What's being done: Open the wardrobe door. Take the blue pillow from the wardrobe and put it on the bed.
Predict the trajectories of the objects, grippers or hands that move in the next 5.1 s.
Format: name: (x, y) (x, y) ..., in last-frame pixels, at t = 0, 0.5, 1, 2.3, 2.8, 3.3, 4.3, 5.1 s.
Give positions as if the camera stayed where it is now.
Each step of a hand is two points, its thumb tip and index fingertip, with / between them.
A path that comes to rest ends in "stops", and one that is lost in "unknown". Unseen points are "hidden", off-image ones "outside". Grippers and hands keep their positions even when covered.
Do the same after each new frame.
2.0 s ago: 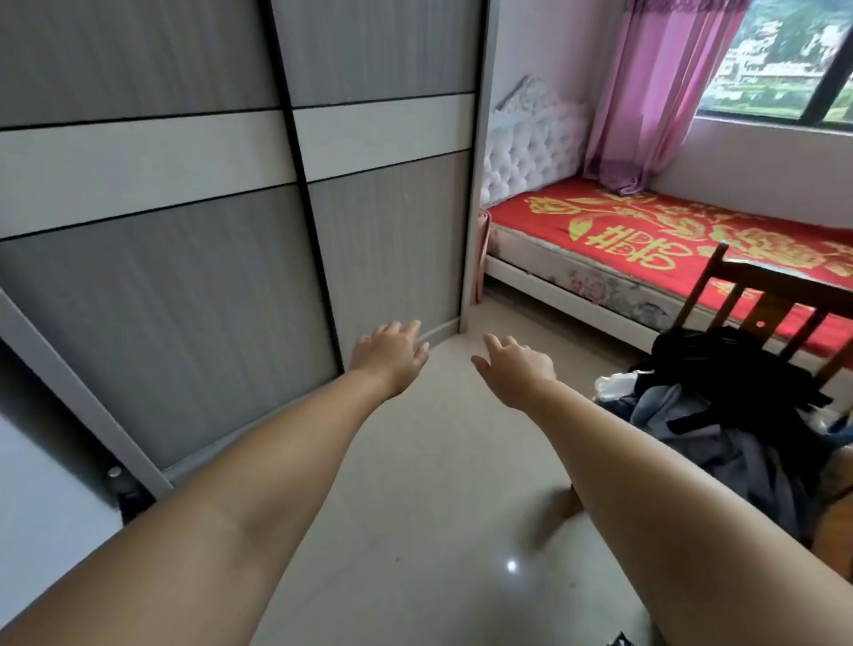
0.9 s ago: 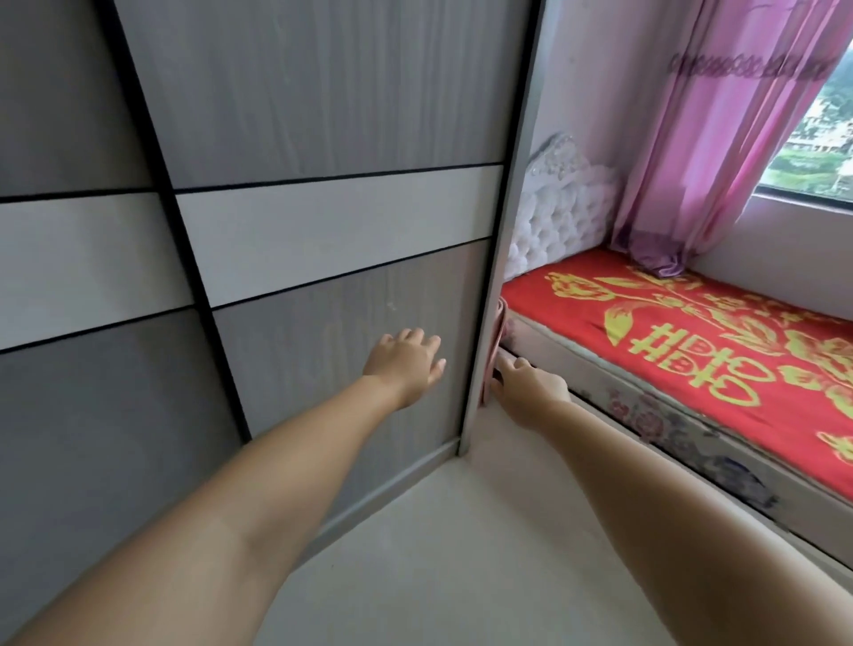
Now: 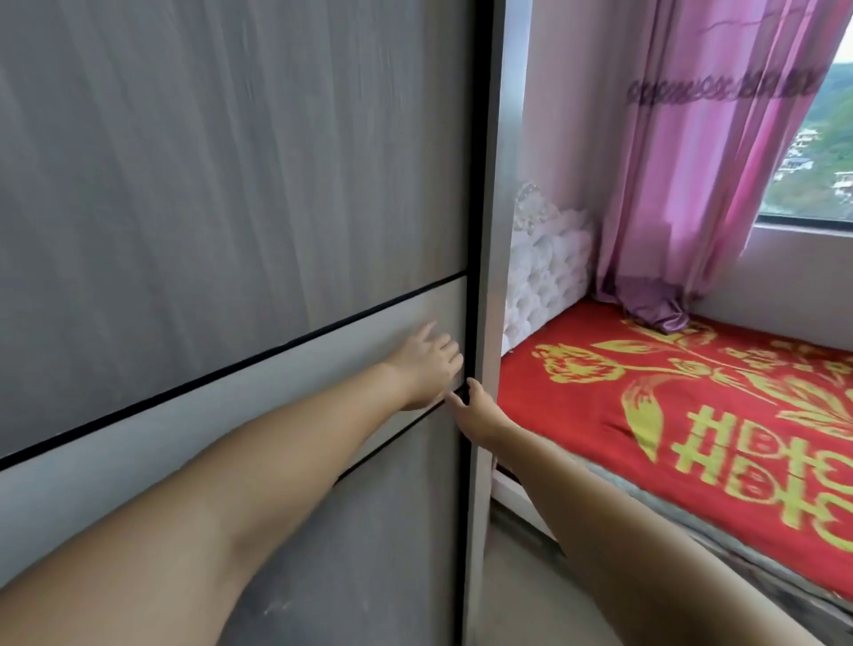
grey sliding wardrobe door with white stripe: (260, 397) (278, 397) (235, 411) outside hidden hidden hidden hidden
left hand: (444, 376)/(457, 346) (455, 350)/(471, 325) (443, 358)/(461, 330) outside/(8, 583) outside outside (235, 602)/(238, 578) (224, 604)/(199, 575)
right hand: (446, 390)/(472, 376) (443, 366)/(469, 361) (426, 389)/(454, 369) outside/(84, 617) outside outside (300, 562)/(295, 531) (285, 547)/(280, 517)

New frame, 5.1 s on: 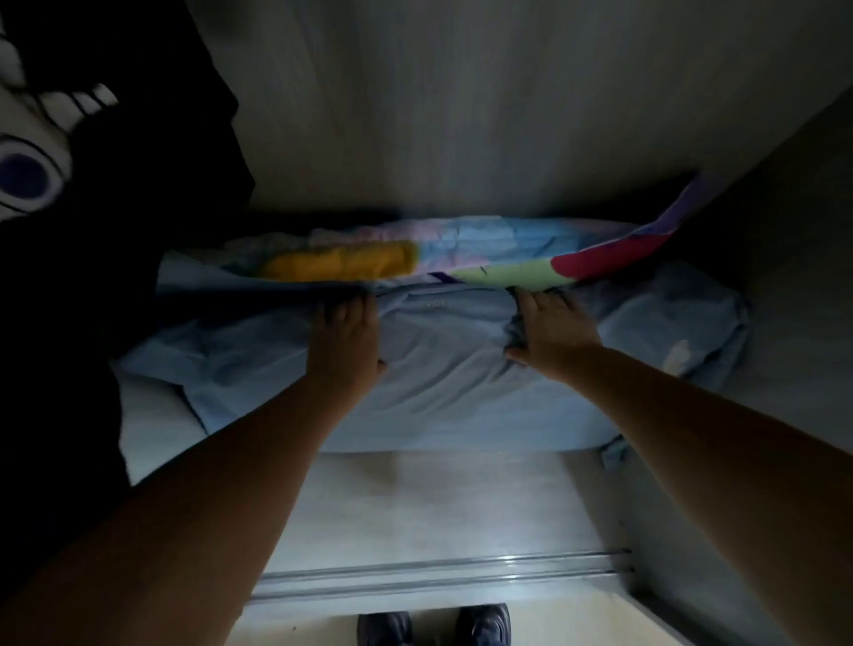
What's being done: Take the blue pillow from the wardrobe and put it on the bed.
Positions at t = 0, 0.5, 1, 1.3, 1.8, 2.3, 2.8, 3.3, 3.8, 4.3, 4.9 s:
blue pillow: (446, 366) (467, 447) outside outside hidden hidden hidden hidden hidden hidden hidden
left hand: (383, 365)/(365, 297) (375, 413)/(362, 391) (457, 574)/(444, 515) outside unknown
right hand: (503, 347)/(518, 287) (512, 432)/(516, 396) outside unknown

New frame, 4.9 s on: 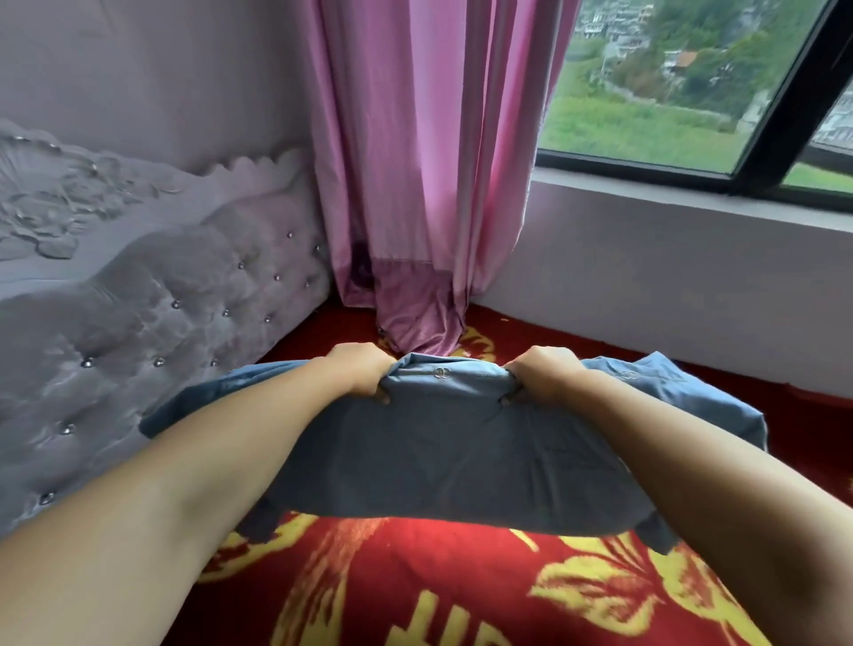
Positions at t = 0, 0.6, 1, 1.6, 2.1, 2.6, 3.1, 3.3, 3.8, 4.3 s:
blue pillow: (453, 446) (413, 363) (475, 337) (379, 324) (363, 321) (341, 353) (339, 350) (337, 351) (356, 340) (353, 342)
left hand: (390, 401)/(387, 378) (360, 320)/(357, 306) (425, 322)/(413, 316) (316, 306)/(308, 303) (311, 302)/(290, 302) (309, 351)/(290, 353) (262, 389)/(245, 420) (272, 379)/(259, 402) (287, 385)/(262, 412) (307, 289)/(296, 290)
right hand: (499, 397)/(506, 380) (448, 318)/(460, 307) (496, 291)/(492, 284) (384, 274)/(393, 266) (352, 258)/(356, 251) (360, 321)/(350, 314) (376, 285)/(394, 271) (385, 282)/(392, 286) (385, 275)/(390, 268) (340, 276)/(331, 273)

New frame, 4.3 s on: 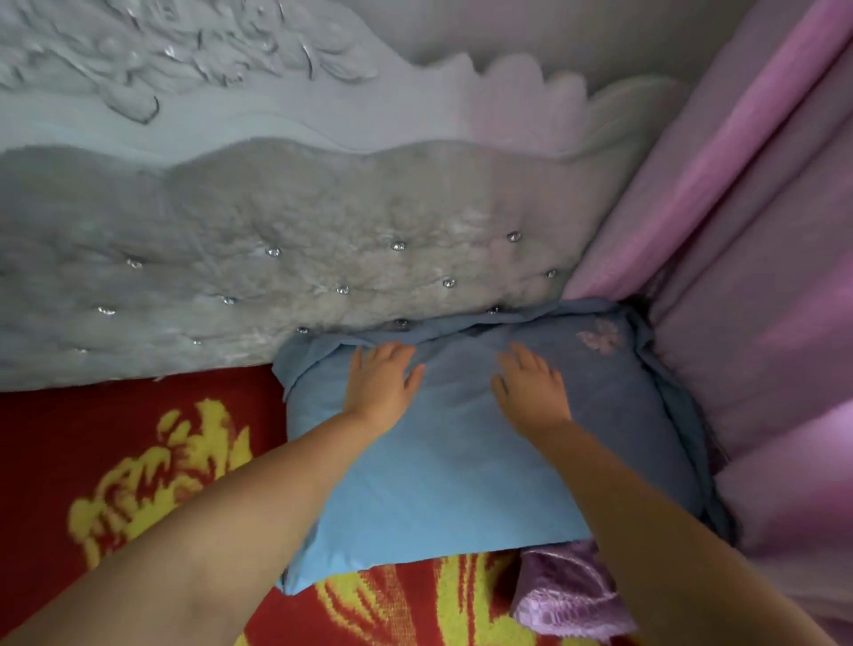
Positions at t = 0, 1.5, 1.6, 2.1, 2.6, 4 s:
left hand: (418, 363)/(409, 346) (453, 453)/(463, 379) (407, 426)/(417, 357) outside/(26, 289) (5, 528)/(88, 445) outside
right hand: (498, 376)/(499, 352) (576, 546)/(628, 466) (577, 548)/(621, 462) (183, 445)/(235, 379) outside/(169, 582) outside

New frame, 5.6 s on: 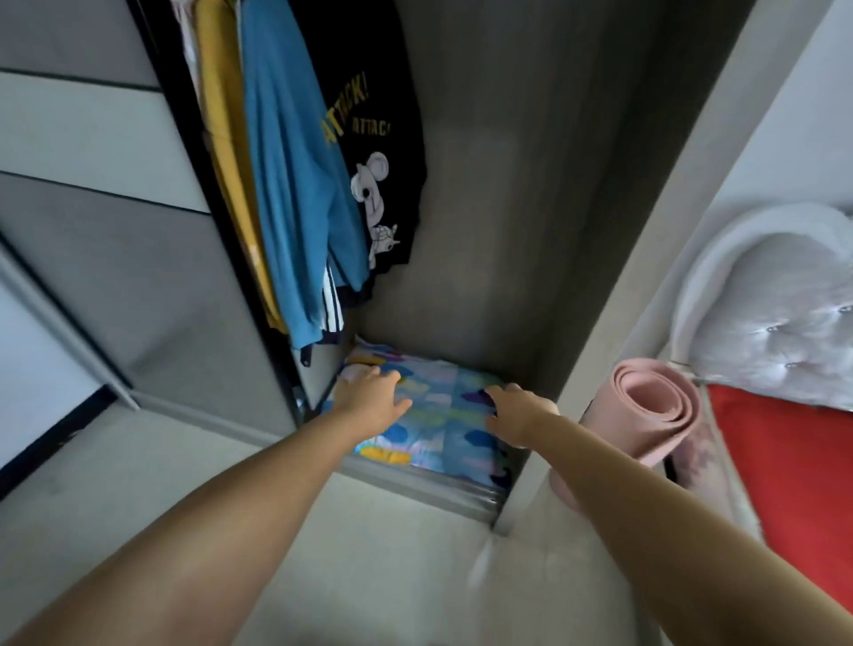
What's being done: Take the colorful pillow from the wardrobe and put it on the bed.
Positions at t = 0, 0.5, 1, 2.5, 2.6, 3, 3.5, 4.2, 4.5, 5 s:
colorful patterned pillow: (424, 416) (424, 416) (424, 416) (420, 419) (418, 414) (432, 387) (446, 394) (616, 638) outside outside
left hand: (408, 398)/(394, 382) (401, 330)/(393, 323) (403, 313)/(402, 309) unknown
right hand: (486, 419)/(489, 393) (460, 344)/(465, 337) (444, 329)/(453, 327) (446, 395)/(453, 392) (446, 399)/(452, 399) (454, 387)/(464, 388) (467, 395)/(483, 403) outside outside outside

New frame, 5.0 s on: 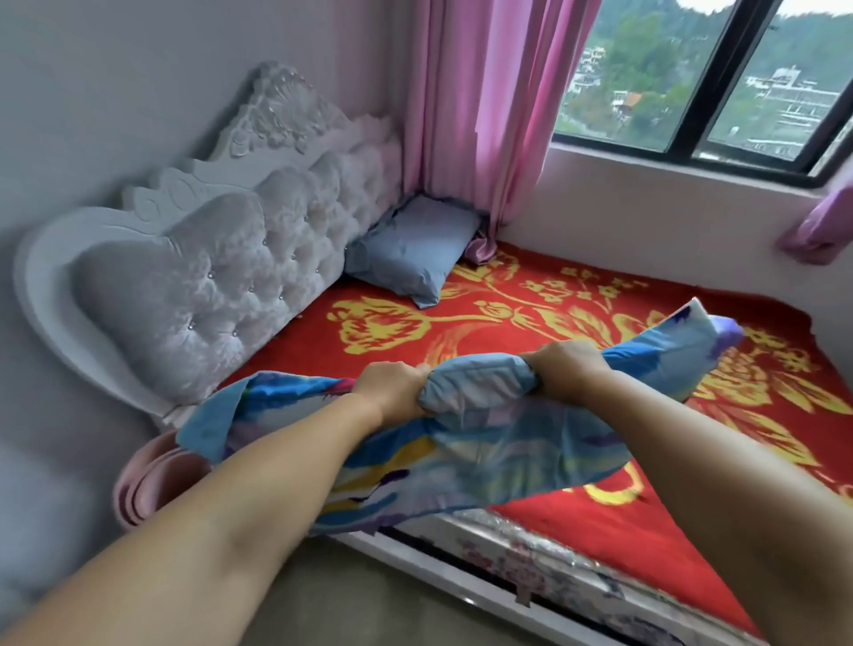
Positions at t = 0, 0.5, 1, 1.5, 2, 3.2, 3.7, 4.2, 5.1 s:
colorful patterned pillow: (467, 440) (424, 325) (354, 330) (345, 361) (341, 372) (346, 361) stops
left hand: (439, 400)/(418, 386) (409, 301)/(395, 294) (342, 294)/(325, 298) (299, 351)/(289, 337) (305, 339)/(284, 338) (292, 330)/(279, 335) (328, 291)/(324, 288) (363, 212)/(361, 207) (297, 263)/(282, 254)
right hand: (518, 377)/(517, 369) (446, 270)/(451, 267) (366, 266)/(367, 268) (327, 342)/(323, 331) (382, 356)/(397, 361) (377, 356)/(402, 357) (378, 305)/(388, 298) (393, 221)/(402, 210) (352, 253)/(344, 233)

